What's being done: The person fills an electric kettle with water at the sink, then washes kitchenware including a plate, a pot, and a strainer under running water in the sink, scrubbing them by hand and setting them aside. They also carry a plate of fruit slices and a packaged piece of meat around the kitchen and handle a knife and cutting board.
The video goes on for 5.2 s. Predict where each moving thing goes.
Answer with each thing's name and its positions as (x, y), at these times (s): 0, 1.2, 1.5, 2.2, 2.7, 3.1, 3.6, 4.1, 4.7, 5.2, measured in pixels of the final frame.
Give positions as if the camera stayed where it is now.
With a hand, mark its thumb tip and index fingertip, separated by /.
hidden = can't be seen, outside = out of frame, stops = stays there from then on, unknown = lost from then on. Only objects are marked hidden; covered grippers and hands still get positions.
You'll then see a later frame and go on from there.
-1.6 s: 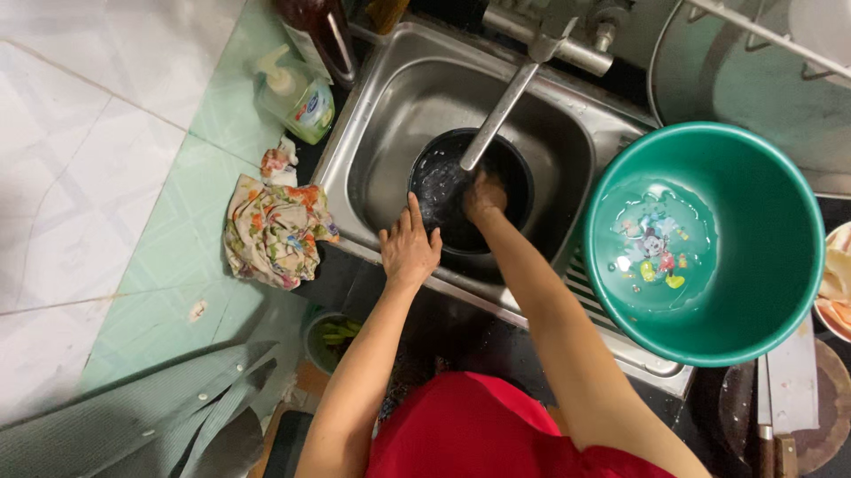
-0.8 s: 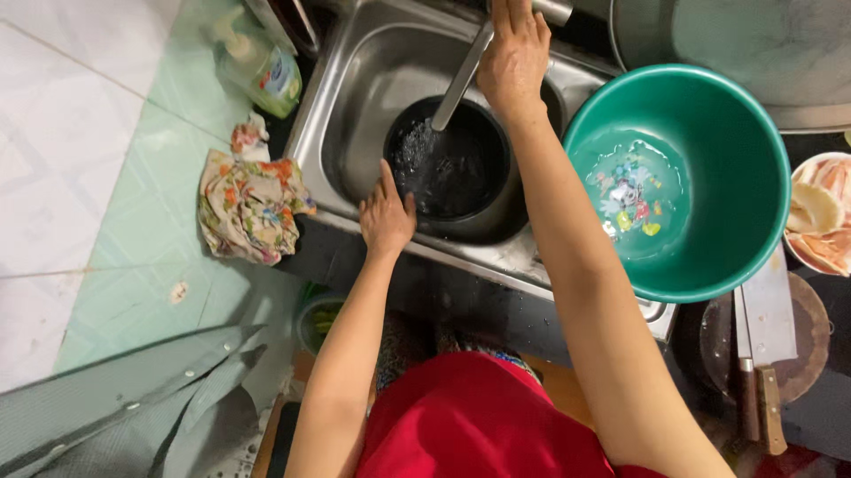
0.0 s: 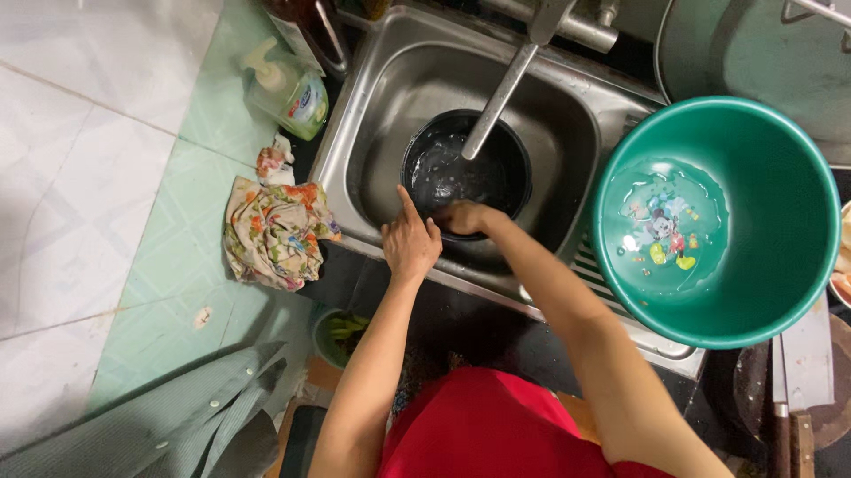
black inner cooking pot: (467, 174) (478, 187) (478, 193) (474, 180) (417, 164) (406, 155) (387, 154) (360, 173) (404, 177) (418, 168)
steel wool scrubber: (440, 219) hidden hidden hidden hidden (444, 203) (389, 234) (387, 164) (406, 167) (409, 110)
left hand: (430, 223)/(396, 187) (434, 224)/(404, 186) (430, 221)/(403, 179) (447, 207)/(444, 195) (417, 211)/(370, 159) (405, 221)/(345, 187) (388, 218)/(311, 205) (363, 261)/(299, 234) (396, 272)/(321, 238) (404, 263)/(338, 230)
right hand: (431, 218)/(419, 207) (461, 207)/(467, 201) (445, 136)/(448, 137) (425, 188)/(414, 195) (404, 155)/(398, 156) (438, 145)/(420, 146) (379, 195)/(347, 196) (393, 205)/(383, 191) (417, 187)/(414, 166) (413, 144)/(402, 127)

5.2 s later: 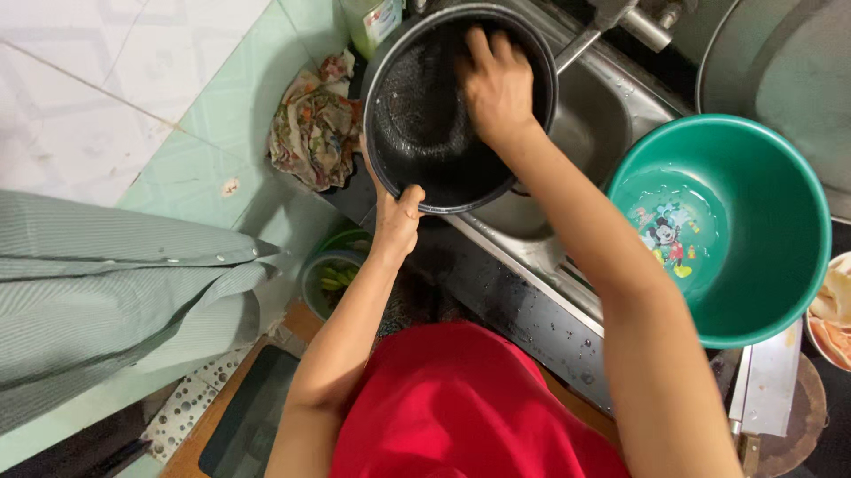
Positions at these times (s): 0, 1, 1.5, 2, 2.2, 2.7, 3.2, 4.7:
black inner cooking pot: (459, 109) (471, 98) (469, 113) (458, 118) (450, 100) (421, 97) (445, 103) (500, 152)
steel wool scrubber: (468, 48) (391, 95) (454, 98) (504, 100) (425, 175) (472, 134) (591, 22) hidden
left hand: (420, 193)/(371, 145) (436, 171)/(429, 155) (424, 192)/(373, 136) (406, 191)/(355, 123) (416, 164)/(353, 126) (396, 173)/(328, 125) (425, 158)/(374, 112) (464, 170)/(456, 146)
right hand: (463, 81)/(458, 62) (383, 127)/(410, 81) (407, 130)/(404, 116) (505, 143)/(500, 119) (440, 194)/(433, 159) (481, 152)/(477, 128) outside (497, 142)/(504, 136)

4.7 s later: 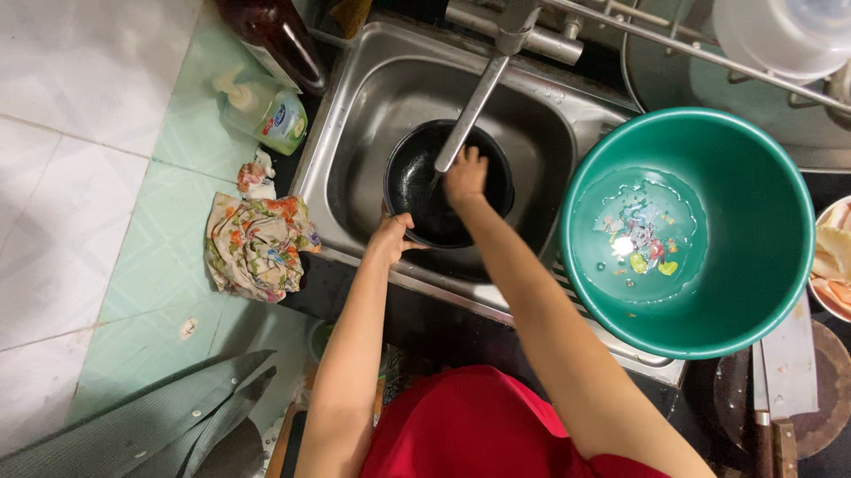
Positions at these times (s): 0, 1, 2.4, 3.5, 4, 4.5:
black inner cooking pot: (448, 183) (456, 179) (412, 176) (441, 199) (440, 202) (449, 207)
left hand: (416, 216)/(403, 188) (396, 166)/(385, 143) (383, 191)/(360, 156) (385, 206)/(387, 155) (386, 211)/(385, 164) (396, 213)/(396, 170)
right hand: (441, 174)/(448, 164) (465, 244)/(450, 213) (378, 210)/(372, 175) (411, 178)/(420, 146) (386, 216)/(379, 196) (425, 244)/(431, 227)

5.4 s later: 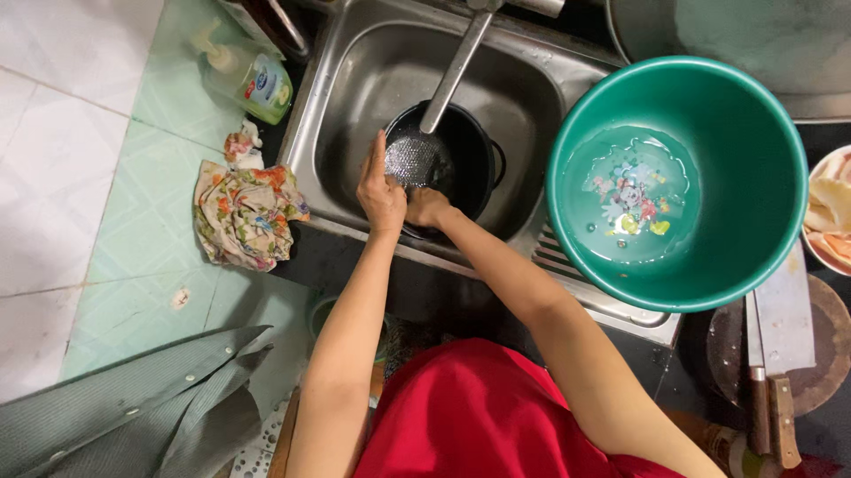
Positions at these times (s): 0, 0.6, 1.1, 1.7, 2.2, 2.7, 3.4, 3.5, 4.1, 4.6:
black inner cooking pot: (436, 166) (418, 159) (416, 128) (395, 145) (394, 144) (421, 143) (411, 157) (417, 157) (414, 161) (419, 167)
steel wool scrubber: hidden (430, 211) (418, 201) (400, 186) (414, 185) (427, 183) (416, 197) (436, 165) (411, 133) (415, 239)
left hand: (382, 176)/(379, 131) (362, 152)/(354, 104) (389, 146)/(363, 113) (363, 153)/(354, 106) (367, 149)/(364, 102) (376, 148)/(358, 103) (363, 156)/(357, 112) (366, 155)/(363, 111) (367, 169)/(359, 126) (374, 175)/(370, 133)
right hand: (391, 208)/(405, 192) (449, 221)/(429, 198) (386, 185)/(388, 151) (399, 228)/(396, 186) (382, 213)/(376, 177) (440, 195)/(418, 174) (417, 210)/(414, 202) (424, 191)/(438, 184) (400, 162)/(401, 125) (417, 247)/(401, 226)

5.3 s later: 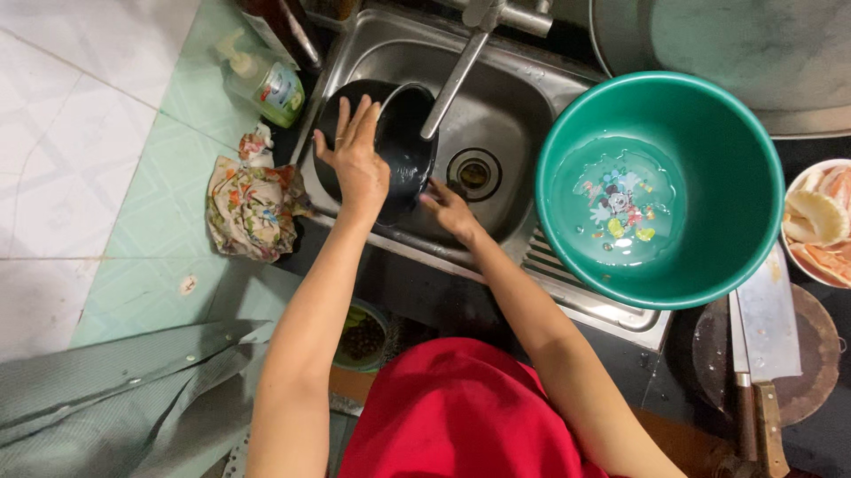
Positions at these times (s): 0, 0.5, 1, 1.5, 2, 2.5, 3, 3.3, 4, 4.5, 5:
black inner cooking pot: (376, 149) (339, 127) (347, 133) (398, 149) (417, 150) (423, 147) (427, 148) (429, 149) (435, 163) (446, 175) (436, 171)
steel wool scrubber: (442, 225) (462, 223) stops
metal faucet lever: (484, 11) (484, 11) (484, 11) outside stops
left hand: (365, 153)/(375, 106) (367, 145)/(377, 109) (337, 144)/(344, 99) (352, 162)/(334, 120) (373, 160)/(358, 122) (377, 149)/(356, 121) (377, 153)/(358, 127) (378, 154)/(362, 131) (386, 144)/(381, 144) (406, 183)/(406, 141) (410, 169)/(438, 150)
right hand: (416, 207)/(423, 179) (348, 180)/(357, 153) (375, 179)/(392, 148) (474, 12)/outside (461, 168)/(475, 134) (467, 164)/(488, 116) (419, 181)/(425, 168) (406, 136)/(409, 131) (456, 228)/(452, 210) (452, 229)/(458, 223) (441, 224)/(446, 215)

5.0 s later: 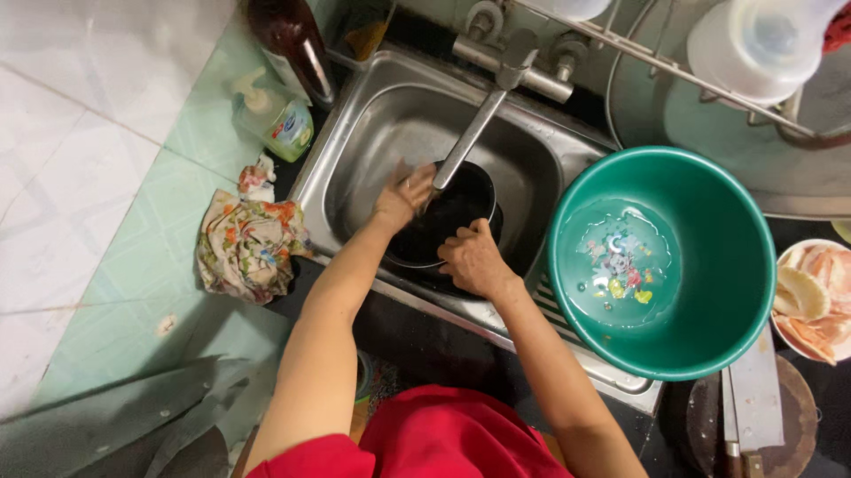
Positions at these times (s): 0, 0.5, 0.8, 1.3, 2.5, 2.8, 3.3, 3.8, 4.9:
black inner cooking pot: (440, 215) (448, 216) (417, 202) (393, 192) (462, 222) (578, 250) (671, 256) (700, 297) (646, 297)
left hand: (411, 209)/(441, 192) (406, 213)/(393, 191) (383, 214)/(368, 171) (339, 193)/(346, 144) (392, 251)/(400, 174) (531, 275)/(588, 220) (658, 325)/(743, 317) (678, 372)/(740, 391) (592, 368)/(634, 338)
right hand: (444, 272)/(450, 263) (432, 260)/(441, 256) (396, 258)/(399, 246) (452, 232)/(438, 213) (511, 275)/(506, 259) (612, 295)/(602, 280) (634, 274)/(614, 275) (660, 262)/(631, 250) (670, 299)/(657, 291)

